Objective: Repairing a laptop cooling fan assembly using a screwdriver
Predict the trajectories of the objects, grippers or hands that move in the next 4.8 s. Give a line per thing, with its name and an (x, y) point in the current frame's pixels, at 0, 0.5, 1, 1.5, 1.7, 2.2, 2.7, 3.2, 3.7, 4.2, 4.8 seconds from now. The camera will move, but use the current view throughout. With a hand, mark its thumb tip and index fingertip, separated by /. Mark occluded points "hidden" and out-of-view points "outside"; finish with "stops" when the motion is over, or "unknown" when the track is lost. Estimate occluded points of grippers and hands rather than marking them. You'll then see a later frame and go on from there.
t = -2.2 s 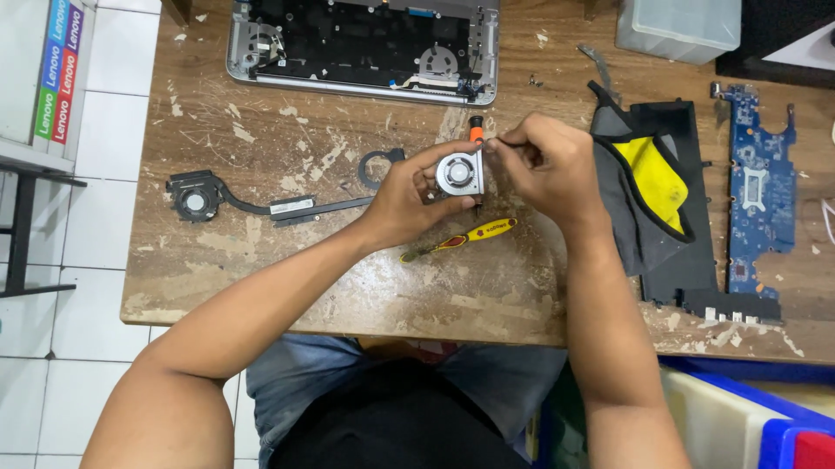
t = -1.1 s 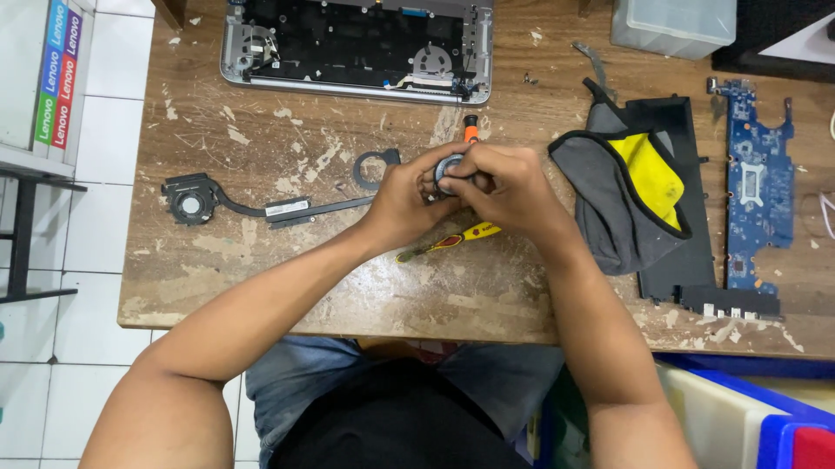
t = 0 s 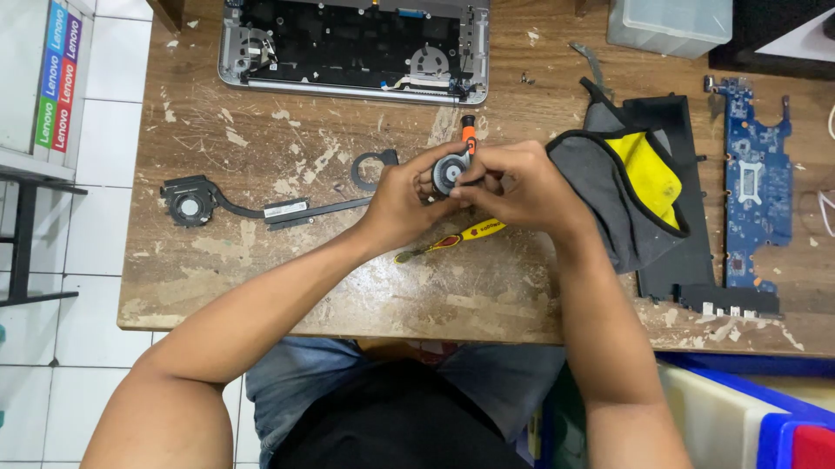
small black hand tool: (478, 182) (487, 158) (481, 171) (477, 177) (468, 174) (488, 165) (472, 166) (469, 174) (480, 162) (485, 169) (467, 171)
right hand: (453, 193)/(466, 185) (462, 156)/(472, 156) (459, 180)/(474, 172) (456, 183)/(472, 178) (452, 180)/(466, 174) (465, 169)/(481, 167) (453, 167)/(466, 165) (448, 177)/(463, 177) (458, 160)/(468, 164) (464, 173)/(479, 169) (448, 174)/(460, 170)

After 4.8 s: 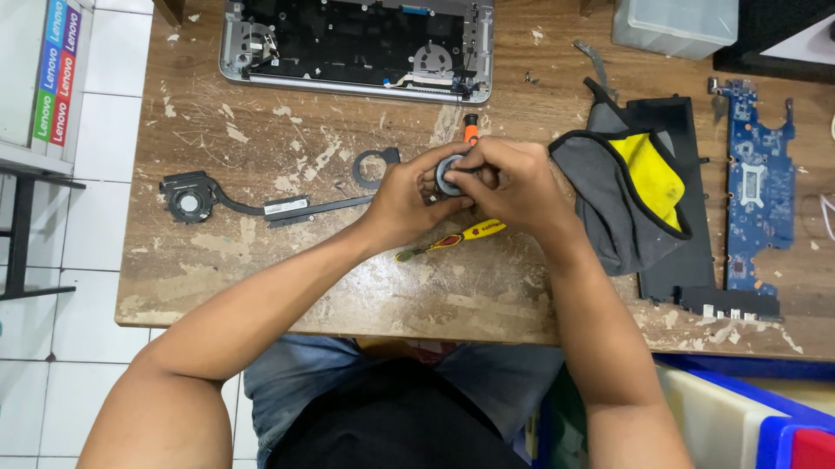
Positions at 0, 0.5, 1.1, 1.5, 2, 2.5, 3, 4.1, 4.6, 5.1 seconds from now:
small silver laptop cooling fan: (451, 175) (452, 168) (453, 167) (451, 164) (447, 170) (442, 179) (437, 196) (436, 196) (436, 194) (436, 187)
small black hand tool: (470, 169) (482, 175) (489, 149) (501, 145) (490, 149) (480, 159) (475, 178) (478, 167) (485, 185) (480, 170)
left hand: (472, 203)/(473, 140) (469, 194)/(468, 134) (469, 196)/(465, 129) (470, 191)/(465, 126) (465, 196)/(456, 141) (474, 199)/(458, 159) (479, 217)/(463, 179) (467, 228)/(453, 215) (465, 220)/(453, 212) (465, 206)/(467, 180)
right hand: (451, 172)/(463, 168) (462, 181)/(474, 176) (472, 144)/(483, 147) (484, 135)/(496, 141) (474, 145)/(486, 145) (459, 156)/(471, 154) (452, 186)/(459, 174) (450, 172)/(462, 167) (454, 195)/(465, 188) (452, 173)/(460, 167)

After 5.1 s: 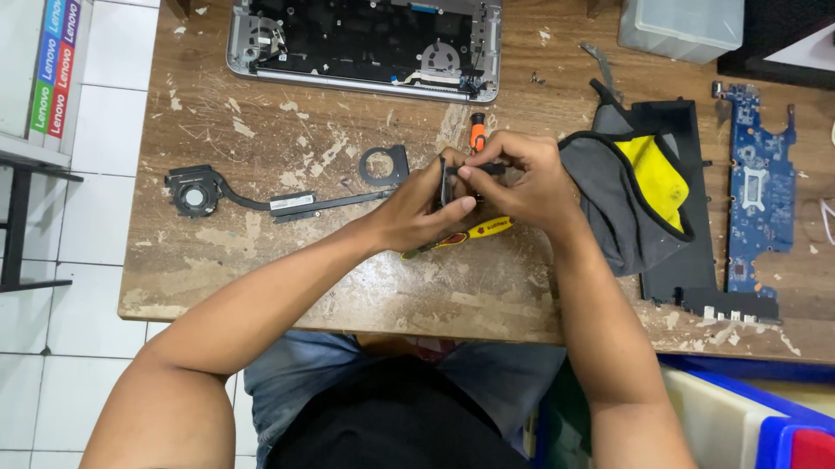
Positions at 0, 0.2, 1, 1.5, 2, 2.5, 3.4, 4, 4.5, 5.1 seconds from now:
small silver laptop cooling fan: (444, 185) (445, 179) (446, 205) (453, 216) (448, 221) stops
small black hand tool: (488, 168) (489, 170) (504, 227) (493, 239) (484, 244) (487, 242) (477, 249) (471, 255) (500, 236) (491, 244)
left hand: (473, 204)/(474, 178) (454, 181)/(480, 172) (466, 208)/(480, 198) (468, 249)/(497, 197) (457, 266)/(495, 211) (459, 265)/(491, 213) (462, 250)/(496, 213) (457, 245)/(496, 208) (465, 241)/(496, 196) (465, 232)/(481, 204)
right hand: (461, 171)/(468, 165) (461, 169)/(468, 165) (496, 218)/(489, 209) (480, 226)/(473, 216) (470, 227)/(465, 219) (476, 226)/(471, 216) (461, 231)/(458, 221) (456, 237)/(452, 226) (498, 223)/(488, 213) (477, 232)/(467, 220)

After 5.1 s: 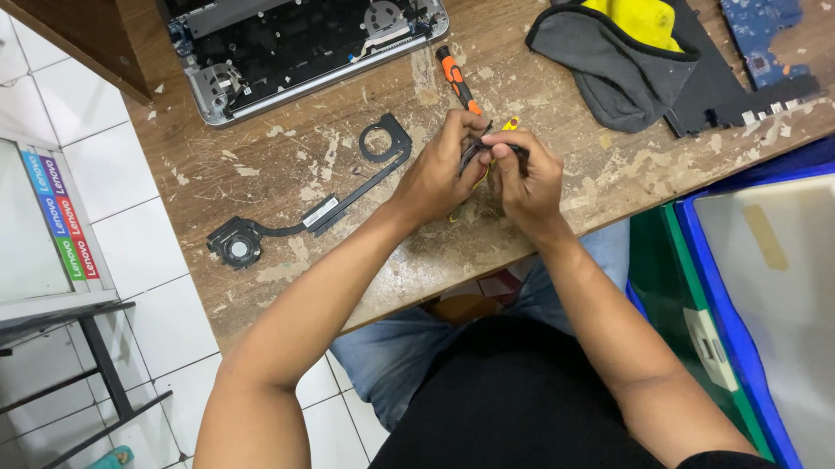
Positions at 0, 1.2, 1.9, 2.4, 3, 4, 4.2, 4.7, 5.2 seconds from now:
small black hand tool: (515, 150) (510, 144) (508, 161) (501, 165) (500, 162) (497, 171) (486, 174) (484, 181) (509, 144)
left hand: (485, 157)/(487, 122) (474, 143)/(475, 136) (477, 146)/(478, 131) (478, 147)/(478, 128) (482, 159)/(480, 132) (473, 150)/(476, 124) (479, 157)/(480, 126) (491, 157)/(484, 128) (485, 154)/(491, 126)
right hand: (497, 145)/(482, 141) (501, 136)/(491, 143) (497, 154)/(480, 163) (484, 158)/(468, 162) (485, 154)/(476, 171) (478, 167)/(465, 165) (464, 170)/(458, 166) (460, 179)/(456, 173) (492, 136)/(485, 141)

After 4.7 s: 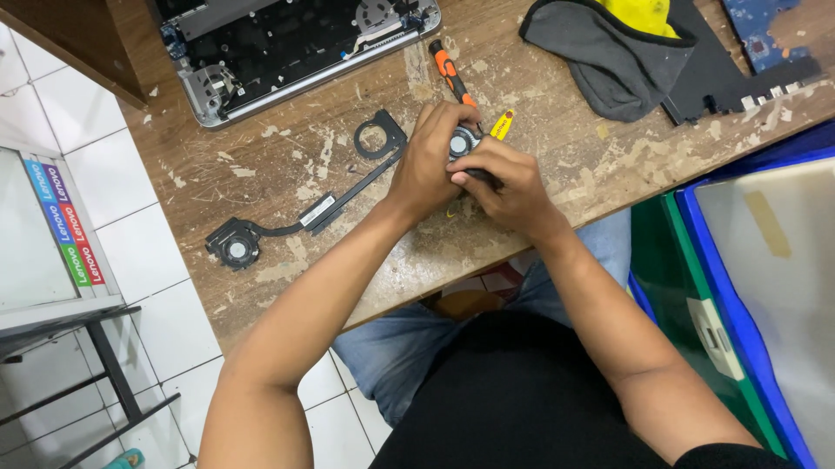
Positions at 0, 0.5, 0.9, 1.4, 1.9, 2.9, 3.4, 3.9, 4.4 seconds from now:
small black hand tool: (479, 175) (503, 137) (512, 145) (503, 148) (493, 153) (499, 136) (501, 134) (504, 138) (486, 171)
right hand: (454, 174)/(450, 168) (485, 130)/(478, 135) (497, 135)/(485, 136) (485, 139)/(475, 137) (475, 146)/(465, 145) (485, 129)/(475, 136) (489, 131)/(481, 133) (492, 131)/(481, 137) (466, 169)/(455, 172)

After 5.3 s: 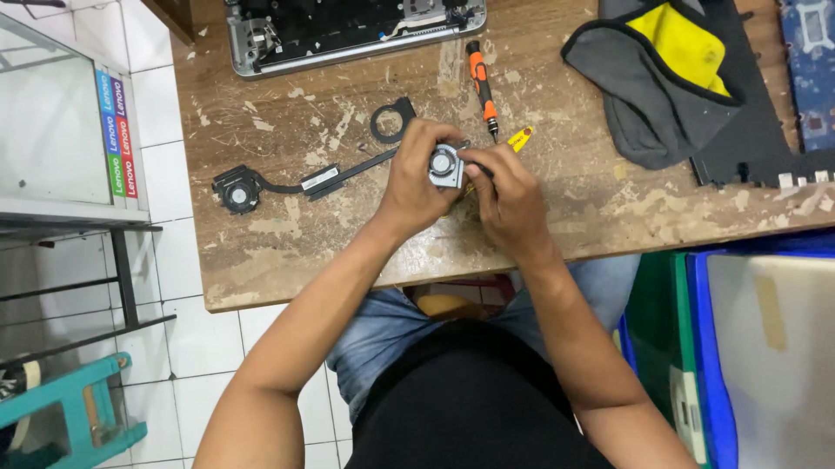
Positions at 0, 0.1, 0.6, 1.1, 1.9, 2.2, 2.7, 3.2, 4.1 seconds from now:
small silver laptop cooling fan: (444, 164) (434, 170) (406, 182) (419, 185) (436, 179) (442, 179) (450, 186) (449, 187) (456, 185)
small black hand tool: (483, 168) (472, 172) (476, 170) (482, 174) (475, 189) (470, 201) (484, 185) (471, 196) hidden
left hand: (468, 168)/(460, 137) (458, 176)/(445, 144) (429, 163)/(407, 164) (445, 190)/(422, 164) (458, 196)/(439, 149) (457, 199)/(449, 153) (465, 202)/(458, 156) stops
right hand: (472, 163)/(457, 150) (462, 171)/(449, 155) (476, 175)/(460, 156) (485, 176)/(466, 159) (455, 187)/(448, 181) (449, 198)/(439, 191) (472, 182)/(461, 174) (452, 190)/(441, 183) (463, 180)/(454, 174)

